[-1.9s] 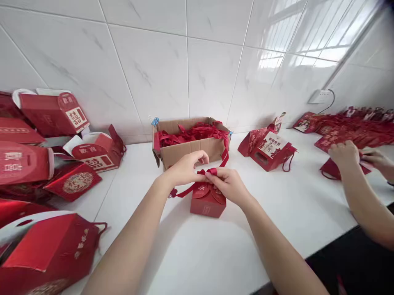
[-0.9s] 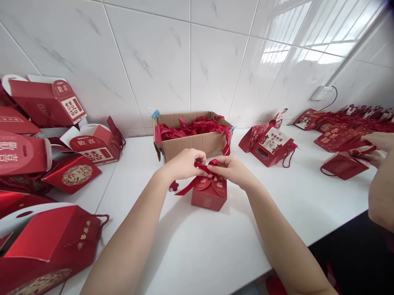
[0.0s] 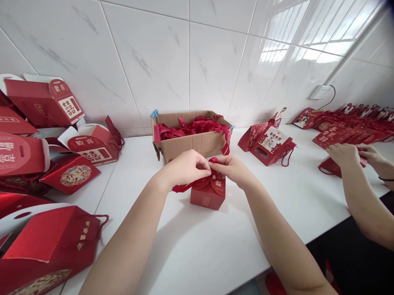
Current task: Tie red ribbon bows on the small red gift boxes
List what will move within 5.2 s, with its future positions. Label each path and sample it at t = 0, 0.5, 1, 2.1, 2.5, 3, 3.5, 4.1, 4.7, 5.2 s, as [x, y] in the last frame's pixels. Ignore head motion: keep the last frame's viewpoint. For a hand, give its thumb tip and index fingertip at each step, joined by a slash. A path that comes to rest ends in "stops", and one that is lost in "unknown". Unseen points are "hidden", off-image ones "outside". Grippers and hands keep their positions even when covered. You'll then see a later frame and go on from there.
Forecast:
small red gift box: [208, 191] [207, 191] [206, 192] [214, 199] [220, 202] [223, 202] [222, 202] [222, 199] stops
red satin ribbon: [211, 166] [210, 169] [210, 168] [211, 178] [215, 183] [221, 183] [219, 178] [220, 181] stops
left hand: [208, 174]/[209, 178] [208, 176]/[208, 179] [206, 175]/[207, 172] [207, 180]/[203, 177] [205, 192]/[202, 193] [218, 190]/[211, 184] [216, 175]/[211, 176] [208, 174]/[203, 180] stops
right hand: [208, 164]/[209, 172] [211, 169]/[207, 171] [212, 171]/[207, 165] [214, 175]/[207, 166] [220, 181]/[216, 178] [221, 178]/[218, 178] [224, 176]/[221, 175] [227, 177]/[222, 170] [230, 177]/[223, 174] [233, 175]/[229, 174]

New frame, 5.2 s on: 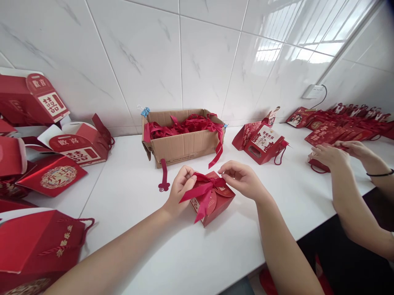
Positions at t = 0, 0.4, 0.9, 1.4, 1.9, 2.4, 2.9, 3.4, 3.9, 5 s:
red satin ribbon: [212, 183] [213, 183] [213, 183] [211, 186] [210, 188] [214, 188] [214, 188] [208, 185] [206, 182] [203, 180]
left hand: [197, 174]/[192, 181] [197, 176]/[192, 180] [197, 177]/[193, 182] [191, 177]/[187, 181] [190, 175]/[187, 179] [218, 184]/[219, 184] [213, 187]/[215, 188] unknown
right hand: [224, 175]/[220, 174] [221, 185]/[220, 181] [220, 183]/[218, 181] [222, 188]/[223, 191] [223, 190]/[225, 193] [224, 187]/[223, 190] [226, 188]/[229, 191] [226, 186]/[228, 190] [224, 191]/[229, 195] [207, 183]/[206, 183]

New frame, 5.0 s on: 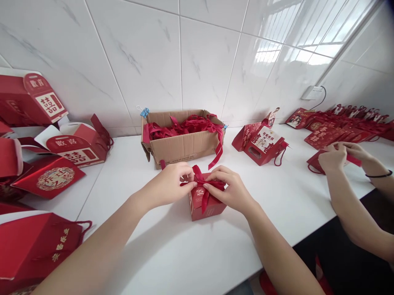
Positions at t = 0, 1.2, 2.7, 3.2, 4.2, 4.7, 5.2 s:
red satin ribbon: [203, 182] [206, 186] [207, 186] [208, 186] stops
left hand: [196, 182]/[189, 188] [208, 181]/[209, 183] [198, 188]/[196, 185] [202, 185]/[200, 179] [205, 180]/[203, 184] [199, 186]/[193, 188] [201, 187]/[199, 190]
right hand: [207, 185]/[206, 185] [210, 214]/[204, 220] [212, 181]/[210, 180] [214, 181]/[217, 183] [216, 182]/[218, 184] stops

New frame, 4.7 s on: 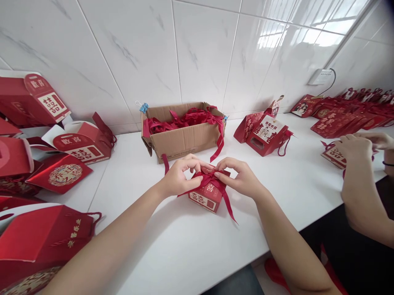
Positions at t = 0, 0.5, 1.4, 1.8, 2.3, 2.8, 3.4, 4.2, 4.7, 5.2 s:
left hand: [199, 178]/[193, 179] [201, 178]/[199, 181] [198, 173]/[193, 175] [196, 172]/[190, 173] [200, 172]/[194, 174] [202, 166]/[200, 172] [202, 167]/[200, 172] [201, 174]/[193, 181] [197, 174]/[190, 183] [197, 170]/[194, 178]
right hand: [217, 174]/[219, 176] [218, 172]/[219, 175] [221, 174]/[225, 177] [222, 177]/[229, 181] [214, 182]/[208, 171] [209, 187]/[207, 188] [208, 183]/[210, 155] [215, 171]/[220, 176] [220, 172]/[225, 179] [221, 171]/[227, 178]

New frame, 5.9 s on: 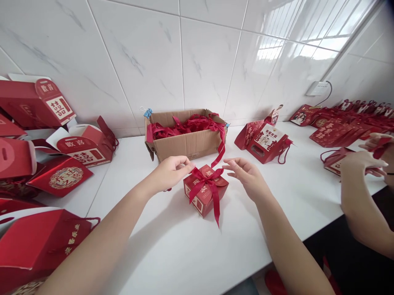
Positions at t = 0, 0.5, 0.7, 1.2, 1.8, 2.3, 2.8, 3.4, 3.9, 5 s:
left hand: [197, 166]/[193, 173] [205, 172]/[199, 178] [204, 171]/[200, 179] [204, 170]/[198, 179] [197, 167]/[190, 175] [196, 170]/[188, 179] [196, 169]/[189, 178] [195, 165]/[194, 163] [208, 178]/[205, 182] [197, 172]/[185, 181]
right hand: [228, 163]/[225, 165] [204, 179]/[202, 177] [204, 180]/[202, 180] [204, 181]/[203, 182] [216, 166]/[222, 178] [220, 166]/[219, 169] [206, 180]/[205, 181] [225, 160]/[220, 165] [217, 165]/[220, 171] [219, 163]/[220, 174]

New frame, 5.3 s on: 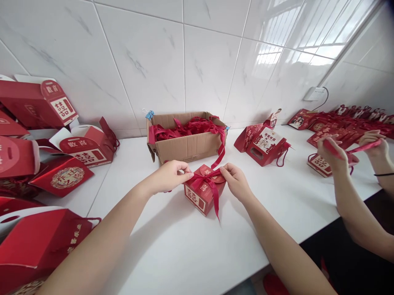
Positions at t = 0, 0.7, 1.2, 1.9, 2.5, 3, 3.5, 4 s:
small red gift box: [204, 191] [205, 190] [203, 191] [205, 191] [206, 191] [207, 187] [232, 160] [244, 152]
red satin ribbon: [206, 178] [207, 178] [203, 177] [209, 180] [210, 180] [209, 175] [232, 149] [246, 141]
left hand: [195, 174]/[188, 181] [197, 171]/[190, 178] [195, 171]/[189, 177] [210, 179]/[204, 166] [211, 178]/[204, 167] [188, 163]/[188, 165] [189, 170]/[186, 166] [190, 178]/[187, 167]
right hand: [220, 166]/[223, 176] [233, 161]/[227, 162] [209, 185]/[202, 184] [210, 193]/[203, 194] [211, 199]/[200, 200] [206, 195]/[224, 154] [231, 165]/[248, 146] [220, 172]/[226, 157]

